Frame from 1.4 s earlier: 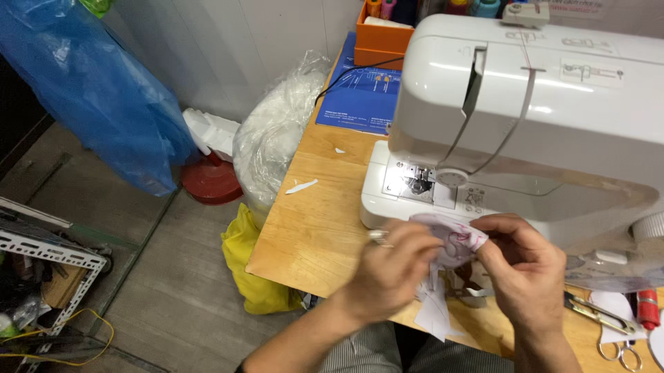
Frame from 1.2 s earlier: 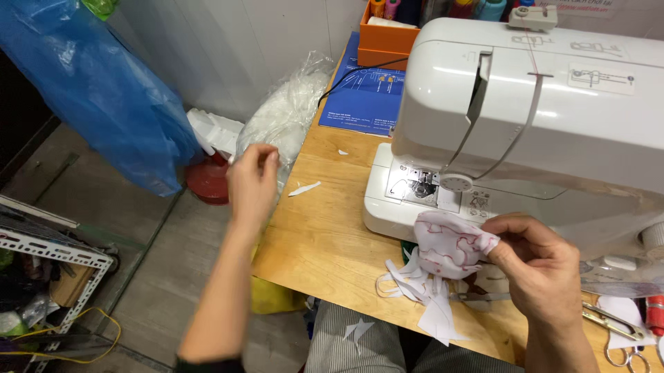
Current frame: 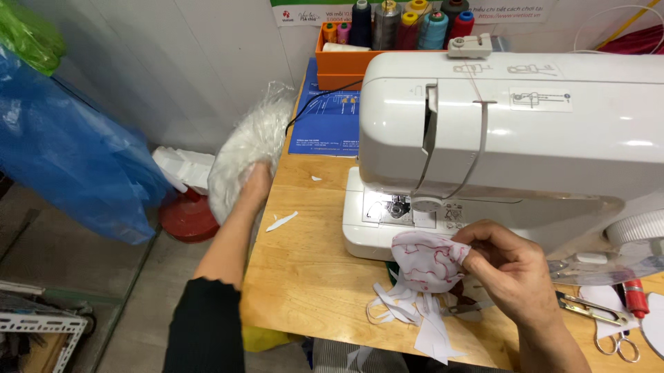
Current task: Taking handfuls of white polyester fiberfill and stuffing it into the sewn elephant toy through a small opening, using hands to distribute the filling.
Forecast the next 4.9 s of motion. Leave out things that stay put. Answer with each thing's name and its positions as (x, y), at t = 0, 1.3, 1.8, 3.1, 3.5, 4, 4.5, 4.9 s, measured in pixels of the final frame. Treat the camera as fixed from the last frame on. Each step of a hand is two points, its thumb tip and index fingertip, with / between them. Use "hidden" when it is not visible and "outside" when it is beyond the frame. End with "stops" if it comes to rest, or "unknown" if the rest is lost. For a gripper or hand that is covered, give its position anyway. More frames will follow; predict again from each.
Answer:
white fabric elephant toy with red stitching: (427, 260) (440, 241) (443, 243) (447, 241) (433, 244) (432, 240) (439, 240) (423, 257)
clump of white polyester fiberfill: hidden (457, 342) (450, 340) (454, 336) (437, 327) (420, 297) (431, 323) (425, 332)
left hand: (271, 168)/(279, 179) (475, 313)/(449, 255) (462, 303)/(446, 270) (456, 322)/(461, 312) (438, 290)/(447, 283) (420, 269)/(403, 262) (439, 292)/(433, 274) (417, 269)/(417, 252)
right hand: (459, 251)/(457, 246) (471, 269)/(478, 270) (472, 275)/(474, 278) (474, 270)/(478, 271) (462, 288)/(457, 288) (441, 284)/(446, 284) (455, 280)/(456, 283) (434, 301)/(438, 297)

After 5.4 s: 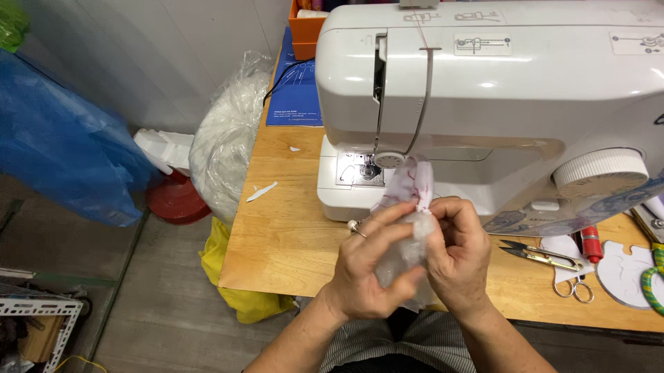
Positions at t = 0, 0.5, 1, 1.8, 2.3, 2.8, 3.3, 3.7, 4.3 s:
white fabric elephant toy with red stitching: (411, 186) (399, 195) (391, 203) (414, 191) (402, 190) (417, 188) (426, 189) (409, 208) (416, 185)
clump of white polyester fiberfill: (405, 254) (394, 272) (385, 278) (402, 272) (401, 260) (415, 260) (413, 255) (407, 269) (421, 260)
left hand: (413, 256)/(417, 227) (403, 227)/(387, 229) (391, 212)/(375, 192) (409, 241)/(404, 227) (403, 223)/(388, 206) (400, 232)/(416, 211) (389, 239)/(409, 208) (402, 231)/(400, 212) (395, 221)/(405, 213)
right hand: (426, 218)/(428, 220) (415, 235)/(417, 232) (403, 232)/(407, 232) (421, 226)/(425, 224) (422, 228)/(424, 227) (431, 223)/(432, 221) (444, 214)/(441, 214) (427, 226)/(424, 225) (429, 215)/(431, 217)

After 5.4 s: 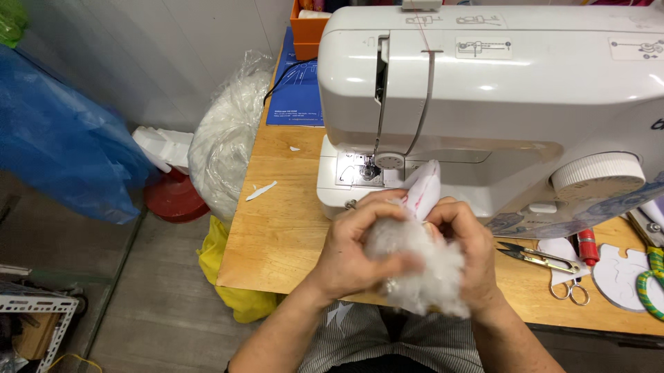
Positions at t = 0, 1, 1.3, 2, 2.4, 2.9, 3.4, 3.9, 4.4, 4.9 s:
white fabric elephant toy with red stitching: (421, 191) (418, 190) (421, 196) (408, 194) (398, 191) (411, 200) (408, 189) (423, 210) (386, 210) (393, 222)
clump of white polyester fiberfill: (417, 263) (403, 250) (407, 257) (388, 245) (389, 235) (402, 264) (428, 243) (446, 265) (424, 254) (432, 240)
left hand: (410, 265)/(406, 216) (424, 250)/(390, 208) (399, 231)/(404, 224) (387, 233)/(389, 208) (388, 219)/(374, 212) (395, 247)/(397, 222) (410, 248)/(411, 217) (401, 236)/(396, 211) (378, 192)/(375, 198) (407, 212)/(398, 205)
right hand: (426, 237)/(430, 228) (415, 242)/(425, 224) (421, 229)/(425, 232) (407, 238)/(412, 236) (405, 228)/(410, 227) (414, 235)/(420, 237) (425, 218)/(427, 186) (448, 217)/(452, 202) (442, 237)/(455, 206) (441, 235)/(440, 224)

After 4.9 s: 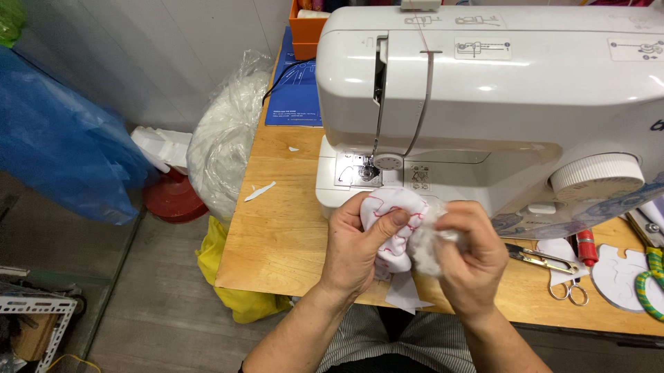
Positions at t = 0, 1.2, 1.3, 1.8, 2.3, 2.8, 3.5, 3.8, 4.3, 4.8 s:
white fabric elephant toy with red stitching: (392, 224) (395, 240) (390, 237) (405, 241) (386, 215) (392, 229) (404, 232) (414, 238) (388, 213) (407, 232)
clump of white polyester fiberfill: (431, 241) (434, 250) (429, 256) (440, 259) (427, 248) (413, 260) (438, 251) (442, 251) (405, 239) (422, 264)
left hand: (406, 214)/(396, 207) (413, 228)/(403, 224) (413, 227)/(401, 225) (425, 245)/(419, 227) (392, 189)/(389, 188) (414, 227)/(406, 215) (430, 241)/(416, 232) (435, 241)/(424, 228) (408, 213)/(401, 204) (428, 239)/(420, 229)
right hand: (439, 236)/(438, 225) (441, 231)/(423, 227) (439, 238)/(423, 226) (433, 240)/(441, 218) (421, 241)/(429, 221) (417, 249)/(409, 247) (432, 237)/(437, 224) (415, 234)/(445, 218) (432, 240)/(420, 224) (428, 238)/(418, 239)

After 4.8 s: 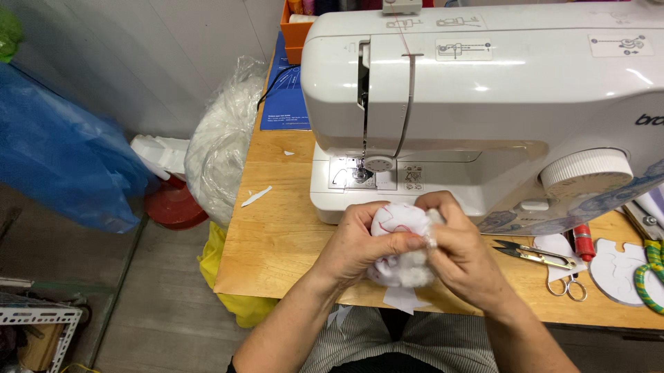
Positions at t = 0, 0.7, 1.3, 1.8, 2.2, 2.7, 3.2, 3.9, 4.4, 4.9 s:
white fabric elephant toy with red stitching: (398, 233) (415, 226) (410, 228) (410, 209) (406, 212) (399, 209) (408, 218) (384, 203) (399, 213) (406, 219)
clump of white polyester fiberfill: (415, 264) (430, 264) (412, 267) (418, 264) (424, 266) (418, 253) (420, 278) (428, 235) (435, 240) (428, 255)
left hand: (419, 240)/(412, 230) (436, 240)/(431, 215) (427, 240)/(423, 211) (401, 229)/(385, 200) (372, 211)/(374, 201) (385, 210)/(378, 197) (424, 227)/(413, 219) (401, 206)/(386, 186) (431, 224)/(419, 198) (431, 236)/(422, 220)
right hand: (420, 239)/(410, 239) (410, 263)/(401, 236) (403, 262)/(397, 253) (430, 253)/(412, 226) (435, 242)/(415, 242) (429, 240)/(409, 246) (424, 253)/(417, 269) (426, 225)/(437, 207) (420, 214)/(424, 200) (411, 231)/(422, 204)

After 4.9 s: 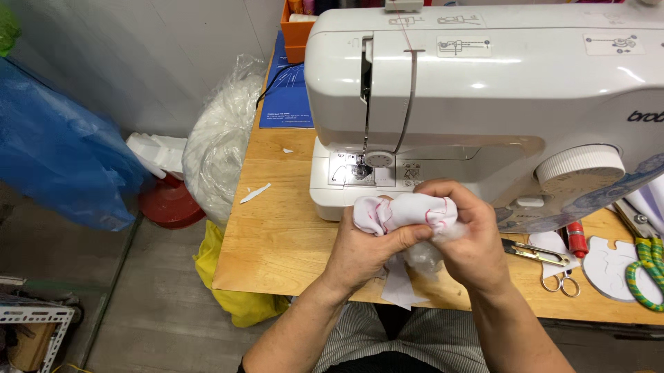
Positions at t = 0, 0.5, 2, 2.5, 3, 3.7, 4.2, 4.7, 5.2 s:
white fabric elephant toy with red stitching: (406, 214) (380, 199) (403, 215) (412, 211) (431, 216) (398, 215) (427, 233) (423, 228) (424, 222)
clump of white polyester fiberfill: (427, 251) (425, 226) (421, 259) (419, 258) (460, 261) (418, 267) (430, 276) (435, 280) (422, 275)
left hand: (431, 231)/(422, 215) (406, 198)/(402, 179) (431, 229)/(412, 193) (423, 216)/(413, 204) (396, 233)/(391, 182) (396, 209)/(399, 198) (435, 255)/(426, 236) (414, 227)/(415, 222) (426, 245)/(408, 228)
right hand: (410, 227)/(422, 201) (414, 213)/(439, 200) (408, 240)/(404, 197) (419, 232)/(410, 178) (462, 218)/(425, 198) (419, 249)/(421, 194) (428, 234)/(446, 228) (440, 236)/(435, 206) (439, 225)/(449, 213)

